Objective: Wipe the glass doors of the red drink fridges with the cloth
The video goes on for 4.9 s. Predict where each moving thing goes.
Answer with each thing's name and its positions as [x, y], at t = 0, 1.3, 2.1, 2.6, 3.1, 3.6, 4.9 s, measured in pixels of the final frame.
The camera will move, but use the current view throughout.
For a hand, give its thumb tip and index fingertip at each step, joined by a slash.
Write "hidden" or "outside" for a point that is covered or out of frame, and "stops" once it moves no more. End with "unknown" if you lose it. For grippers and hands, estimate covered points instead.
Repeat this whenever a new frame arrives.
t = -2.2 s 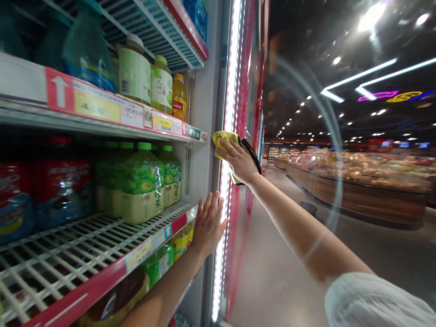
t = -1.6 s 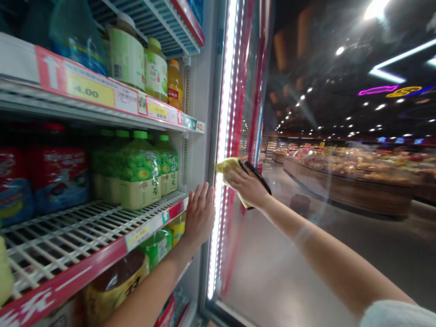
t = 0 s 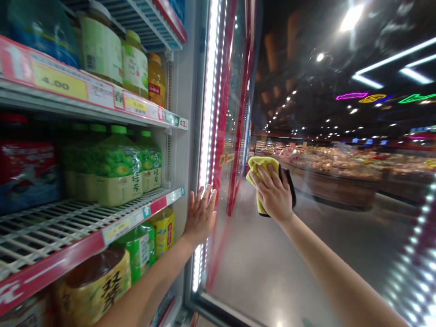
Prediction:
yellow cloth with black edging: [270, 183] [300, 203] [378, 233] [392, 233] [422, 243] outside outside
left hand: [212, 210]/[216, 191] [257, 208]/[263, 188] [285, 212]/[297, 194] unknown
right hand: [257, 189]/[249, 175] [288, 206]/[281, 191] [358, 227]/[365, 209] [380, 228]/[387, 209] [415, 244]/[397, 221] outside [419, 229]/[420, 204]

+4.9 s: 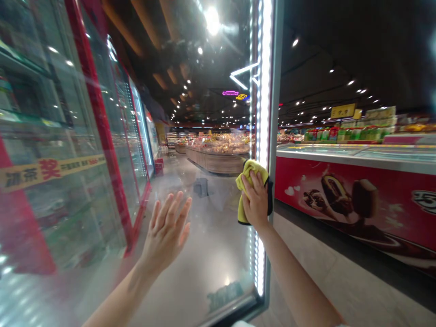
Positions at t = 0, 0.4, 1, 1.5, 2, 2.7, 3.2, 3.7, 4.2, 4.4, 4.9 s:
yellow cloth with black edging: [253, 189] [246, 197] [223, 201] [206, 201] [181, 211] [170, 242] [136, 260] [100, 282] [54, 300] [50, 280] [39, 287]
left hand: [188, 223]/[192, 203] [185, 228]/[187, 207] [175, 236]/[177, 215] [154, 248]/[158, 225] [126, 266]/[131, 241] [88, 294]/[85, 268] [52, 326]/[40, 296] outside outside outside outside
right hand: [247, 192]/[243, 176] [240, 200]/[242, 184] [217, 206]/[211, 192] [199, 207]/[190, 193] [172, 220]/[158, 207] [158, 253]/[138, 246] [126, 278]/[97, 273] [92, 302]/[53, 304] outside [28, 305]/outside [7, 318]/outside

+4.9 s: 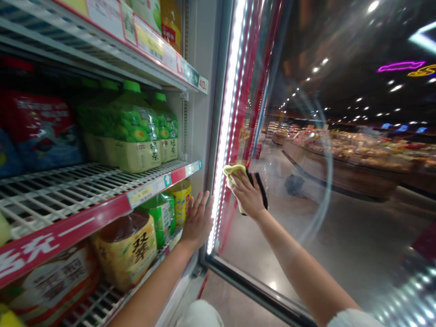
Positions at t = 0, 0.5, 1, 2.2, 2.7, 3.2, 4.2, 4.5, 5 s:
yellow cloth with black edging: [243, 185] [236, 209] [224, 179] [247, 208] [264, 221] [283, 219] [331, 235] [322, 235] [353, 245]
left hand: [211, 216]/[215, 198] [206, 221]/[210, 202] [208, 218]/[210, 199] [213, 232]/[219, 214] [224, 233]/[229, 214] [229, 232]/[233, 213] [272, 238]/[281, 221] [286, 243]/[300, 228] [308, 249]/[330, 239]
right hand: [234, 191]/[228, 184] [225, 220]/[219, 217] [218, 191]/[204, 183] [241, 217]/[232, 207] [259, 230]/[248, 218] [273, 229]/[267, 214] [316, 237]/[315, 221] [311, 240]/[304, 225] [337, 248]/[335, 232]

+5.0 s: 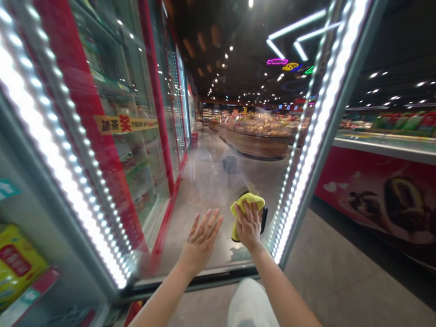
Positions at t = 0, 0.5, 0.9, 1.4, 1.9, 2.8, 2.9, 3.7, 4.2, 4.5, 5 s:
yellow cloth with black edging: [248, 212] [265, 191] [274, 209] [300, 185] [292, 207] [265, 234] [265, 229] [238, 234] [230, 236] [215, 233] [210, 232]
left hand: [213, 236]/[223, 219] [225, 233]/[236, 217] [228, 231]/[239, 215] [229, 227]/[237, 211] [226, 228]/[237, 213] [224, 231]/[233, 215] [221, 235]/[228, 218] [203, 249]/[206, 234] [193, 250]/[196, 235] [191, 250]/[193, 235] [176, 261]/[176, 243]
right hand: [240, 219]/[235, 207] [256, 199]/[252, 185] [267, 213]/[269, 199] [289, 191]/[291, 177] [285, 211]/[282, 199] [261, 232]/[269, 222] [262, 228]/[270, 218] [229, 238]/[225, 228] [222, 239]/[215, 231] [209, 238]/[202, 231] [205, 236]/[198, 228]

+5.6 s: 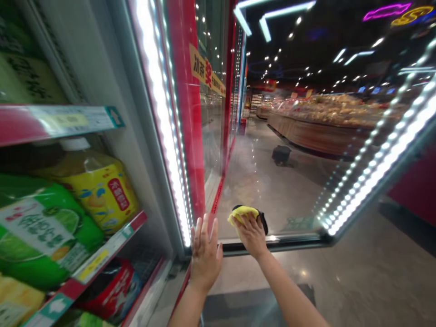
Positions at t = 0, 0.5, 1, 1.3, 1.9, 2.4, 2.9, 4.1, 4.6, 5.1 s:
yellow cloth with black edging: [247, 220] [236, 220] [223, 226] [206, 185] [200, 234] [219, 200] [217, 241] [266, 235] [287, 226] [320, 216]
left hand: [218, 241]/[216, 220] [203, 246]/[197, 225] [188, 252]/[178, 231] [179, 254]/[167, 233] [166, 257]/[159, 239] [168, 257]/[166, 239] [186, 259]/[189, 236] [230, 249]/[233, 232] [250, 247]/[258, 230] [261, 244]/[269, 229]
right hand: [240, 226]/[231, 217] [227, 226]/[218, 217] [218, 233]/[205, 230] [193, 196]/[188, 180] [199, 247]/[182, 251] [213, 212]/[200, 204] [211, 253]/[201, 254] [261, 243]/[251, 236] [276, 233]/[272, 223] [298, 220]/[308, 208]

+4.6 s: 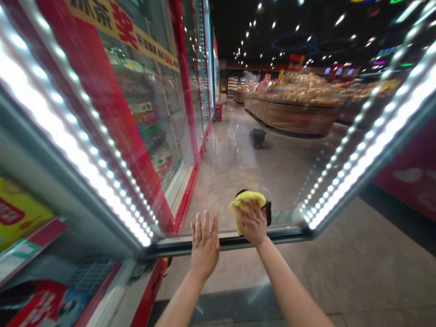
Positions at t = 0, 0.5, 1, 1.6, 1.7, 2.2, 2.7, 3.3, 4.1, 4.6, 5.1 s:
yellow cloth with black edging: [250, 208] [277, 193] [289, 196] [287, 212] [290, 205] [292, 205] [304, 205] [320, 204] [301, 216] [291, 215] [260, 219]
left hand: [213, 236]/[216, 218] [224, 231]/[228, 215] [237, 231]/[244, 214] unknown
right hand: [241, 217]/[234, 208] [259, 201]/[266, 187] [279, 195]/[292, 183] [292, 204]/[303, 199] [291, 200]/[303, 194] [291, 199]/[304, 193] unknown

